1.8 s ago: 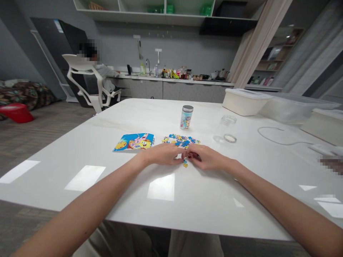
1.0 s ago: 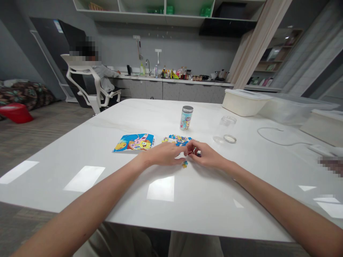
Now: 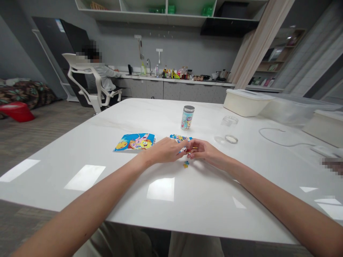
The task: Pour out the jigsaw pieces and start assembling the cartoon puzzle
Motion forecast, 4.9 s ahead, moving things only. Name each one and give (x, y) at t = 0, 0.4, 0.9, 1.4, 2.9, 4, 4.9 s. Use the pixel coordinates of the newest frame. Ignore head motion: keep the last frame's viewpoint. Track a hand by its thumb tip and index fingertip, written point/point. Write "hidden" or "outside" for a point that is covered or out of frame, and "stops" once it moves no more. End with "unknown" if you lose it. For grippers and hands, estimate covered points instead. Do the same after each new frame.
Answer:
dark red patterned jigsaw piece: (189, 152) (189, 152) (190, 151) (189, 150) (191, 159) (192, 159) hidden
left hand: (185, 152)/(184, 147) (186, 155)/(186, 147) (185, 153)/(187, 148) (184, 151)/(188, 146) (164, 198)/(163, 164) (188, 171)/(174, 156) (184, 160)/(182, 155)
right hand: (188, 158)/(189, 149) (188, 159)/(188, 148) (188, 158)/(189, 149) (188, 152)/(188, 148) (190, 155)/(187, 157) (194, 146)/(190, 147) (192, 158)/(188, 158)

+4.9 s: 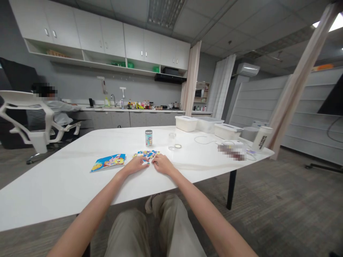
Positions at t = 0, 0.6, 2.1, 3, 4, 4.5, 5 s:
dark red patterned jigsaw piece: hidden hidden (160, 159) (153, 163) (151, 163) (151, 165) (150, 166)
left hand: (149, 164)/(148, 163) (146, 163)/(147, 163) (149, 168)/(150, 166) (147, 172)/(148, 169) (146, 170)/(149, 171) (145, 172)/(145, 173) (146, 172)/(144, 173)
right hand: (154, 163)/(152, 164) (156, 161)/(153, 162) (164, 163)/(161, 161) (157, 165)/(155, 165) (154, 164)/(153, 166) (153, 166)/(153, 167) (152, 167)/(151, 168)

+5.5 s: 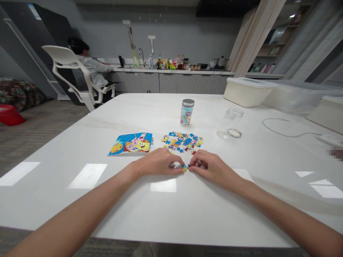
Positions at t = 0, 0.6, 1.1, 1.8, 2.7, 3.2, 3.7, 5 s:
dark red patterned jigsaw piece: (189, 166) (189, 167) (192, 159) stops
blue jigsaw piece: hidden hidden hidden (207, 152) (212, 145) stops
right hand: (191, 168)/(192, 169) (194, 169)/(188, 171) (197, 161)/(192, 161) (204, 152)/(202, 153) (206, 146)/(204, 146) (205, 147)/(207, 147) (195, 166)/(194, 165) (196, 163)/(195, 165)

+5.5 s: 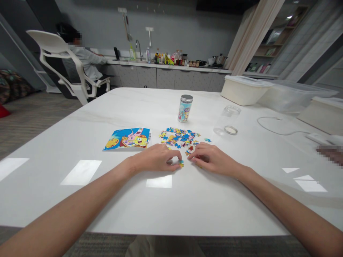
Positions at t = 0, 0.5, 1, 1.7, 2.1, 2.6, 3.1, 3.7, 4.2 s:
blue and yellow jigsaw piece: (181, 163) (181, 162) (171, 149) (173, 149) hidden hidden hidden hidden hidden
yellow jigsaw piece: (196, 163) (201, 165) (201, 165) (201, 165) (201, 165) (201, 165) (201, 157) (201, 148) (197, 145)
left hand: (179, 165)/(179, 164) (177, 163)/(179, 162) (163, 149)/(163, 150) (166, 216)/(156, 177) (174, 154)/(159, 158) (167, 149)/(162, 154) (180, 162)/(184, 162) (178, 159)/(180, 157) (177, 160)/(180, 158)
right hand: (193, 159)/(189, 161) (195, 153)/(189, 151) (194, 145)/(190, 143) (195, 147)/(195, 147) (186, 160)/(188, 159) (192, 149)/(184, 151) (198, 157)/(197, 158) (204, 147)/(197, 150) (201, 147)/(198, 146)

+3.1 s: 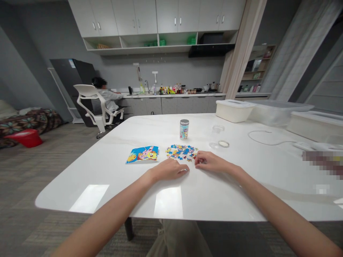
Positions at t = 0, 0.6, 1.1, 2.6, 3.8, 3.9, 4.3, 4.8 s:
yellow jigsaw piece: (198, 165) (198, 159) (196, 157) hidden hidden hidden hidden hidden
right hand: (197, 166)/(196, 167) (202, 158)/(197, 161) (199, 158)/(197, 158) (190, 164)/(185, 167) (197, 157)/(192, 157) (194, 158)/(189, 156) (190, 158)/(186, 156) (193, 158)/(190, 155)

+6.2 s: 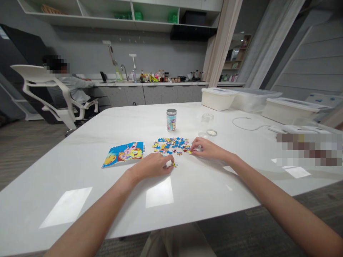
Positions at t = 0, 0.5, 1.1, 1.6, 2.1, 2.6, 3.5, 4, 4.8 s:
yellow jigsaw piece: (190, 152) (187, 160) (189, 162) stops
multicoloured jigsaw piece: hidden hidden hidden hidden hidden (175, 145) (173, 144) (179, 155) (187, 144)
left hand: (169, 167)/(171, 165) (169, 167)/(172, 165) (168, 166)/(169, 164) (168, 167)/(168, 165) (168, 166)/(169, 165) (167, 166)/(169, 165) (168, 166)/(169, 164) (167, 166)/(168, 164) (162, 158)/(162, 151)
right hand: (192, 153)/(190, 153) (187, 161)/(189, 161) (191, 160)/(187, 162) (192, 157)/(190, 157) (182, 146)/(178, 144) (175, 145)/(174, 144) (174, 144)/(173, 145) (177, 154)/(178, 153) (191, 143)/(186, 143)

